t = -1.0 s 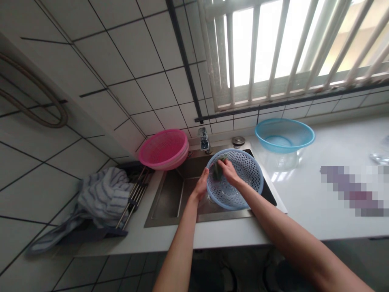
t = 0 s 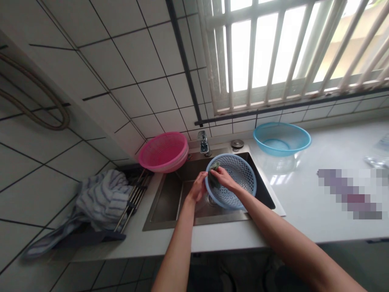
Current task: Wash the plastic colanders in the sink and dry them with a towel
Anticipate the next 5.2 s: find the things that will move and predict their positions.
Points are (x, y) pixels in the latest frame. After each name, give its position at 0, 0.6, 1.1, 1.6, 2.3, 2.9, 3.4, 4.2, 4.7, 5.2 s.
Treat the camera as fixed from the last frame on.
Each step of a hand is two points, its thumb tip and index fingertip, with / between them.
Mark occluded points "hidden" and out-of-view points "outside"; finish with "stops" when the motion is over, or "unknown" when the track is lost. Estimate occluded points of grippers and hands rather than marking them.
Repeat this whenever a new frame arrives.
left hand: (209, 173)/(211, 173) (211, 172)/(216, 170) (209, 171)/(214, 169) (215, 186)/(213, 170) (215, 187)/(214, 167) (209, 171)/(214, 168) (211, 172)/(215, 168) (212, 172)/(214, 167) (213, 175)/(209, 169) (209, 170)/(212, 170)
right hand: (211, 171)/(212, 174) (218, 166)/(218, 169) (212, 175)/(213, 177) (216, 166)/(216, 168) (210, 173)/(211, 175) (214, 170)/(216, 173) (216, 170)/(218, 174) (216, 167)/(217, 170) (212, 173)/(214, 175) (210, 176)/(213, 178)

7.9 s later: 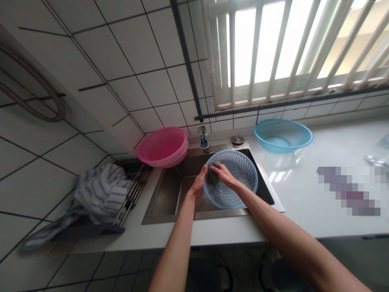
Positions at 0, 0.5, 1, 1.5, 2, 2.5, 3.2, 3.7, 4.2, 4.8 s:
green scrubbing sponge: (212, 174) (217, 170) (212, 176) (213, 176) (215, 171) (219, 170) (209, 181) (212, 170) (213, 171) (217, 168)
left hand: (207, 165)/(213, 164) (209, 168)/(212, 162) (211, 168)/(214, 163) (208, 166)/(213, 164) (207, 166)/(215, 164) (208, 166)/(215, 164) (208, 169)/(209, 166) (219, 180)/(215, 165) stops
right hand: (211, 168)/(213, 172) (216, 163)/(217, 166) (212, 168)/(213, 170) (210, 171)/(212, 174) (214, 165)/(215, 168) (218, 162)/(217, 165) (207, 176)/(208, 178) (211, 170)/(213, 172) (210, 169)/(211, 171) (215, 165)/(214, 166)

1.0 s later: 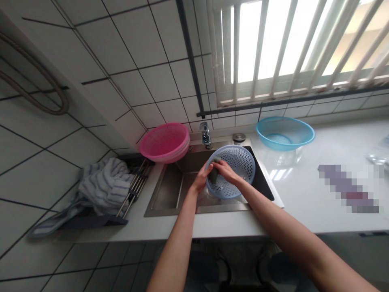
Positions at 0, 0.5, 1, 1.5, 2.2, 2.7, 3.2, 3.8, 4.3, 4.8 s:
green scrubbing sponge: (213, 172) (214, 171) (216, 167) (220, 166) (210, 176) (213, 166) (214, 167) (218, 164) (222, 159) (215, 166)
left hand: (212, 164)/(215, 159) (209, 162)/(214, 160) (208, 162)/(216, 160) (210, 162)/(216, 160) (210, 165)/(210, 162) (220, 175)/(216, 161) (218, 179)/(217, 163) (219, 177)/(215, 163) (219, 179)/(217, 161) (214, 180)/(216, 163)
right hand: (213, 163)/(214, 166) (211, 167)/(213, 170) (215, 161)/(216, 164) (219, 158)/(218, 161) (208, 172)/(209, 174) (212, 166)/(214, 168) (211, 165)/(212, 167) (216, 161)/(215, 162) (219, 156)/(219, 158) (214, 162)/(214, 164)

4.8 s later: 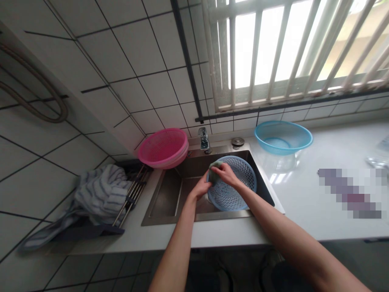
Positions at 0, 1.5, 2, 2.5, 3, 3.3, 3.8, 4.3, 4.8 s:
pale blue perforated colander: (232, 183) (234, 181) (231, 181) (233, 178) (232, 180) (233, 180) (233, 181) (232, 174) (232, 175)
green scrubbing sponge: (214, 172) (218, 167) (215, 170) (218, 168) (213, 173) (218, 169) stops

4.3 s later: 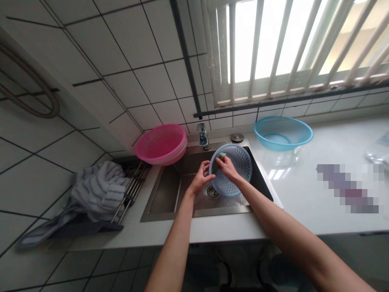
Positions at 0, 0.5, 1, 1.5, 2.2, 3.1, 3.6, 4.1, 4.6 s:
pale blue perforated colander: (231, 170) (231, 171) (231, 176) (228, 178) (228, 178) (232, 176) stops
green scrubbing sponge: (219, 161) (217, 163) (215, 167) (208, 174) (222, 160) (212, 168) (215, 168) (218, 164) (218, 164)
left hand: (216, 176)/(211, 162) (217, 176)/(216, 163) (216, 183)/(217, 172) (204, 163)/(213, 163) (215, 179)/(213, 161) (215, 180)/(212, 162) (217, 180)/(210, 163) (217, 181)/(212, 163) (211, 178)/(210, 164)
right hand: (215, 159)/(216, 161) (215, 158)/(216, 161) (211, 164)/(213, 166) (205, 175)/(210, 177) (219, 155)/(219, 157) (209, 168)/(211, 170) (215, 161)/(216, 162) (214, 160)/(215, 162) (218, 156)/(219, 160)

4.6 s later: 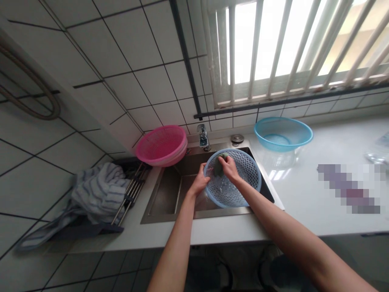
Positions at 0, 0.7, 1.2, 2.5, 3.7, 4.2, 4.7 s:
pale blue perforated colander: (232, 178) (231, 177) (229, 178) (223, 175) (227, 179) (229, 177) (229, 171)
left hand: (212, 179)/(210, 165) (212, 181)/(213, 162) (211, 166)/(213, 162) (205, 163)/(207, 162) (208, 165)/(210, 163) (208, 165)/(210, 162) (213, 170)/(209, 165)
right hand: (219, 157)/(220, 161) (217, 162)/(217, 164) (218, 161)/(218, 164) (215, 171)/(215, 170) (215, 169)/(213, 168) (216, 161)/(214, 162) (212, 164)/(213, 168)

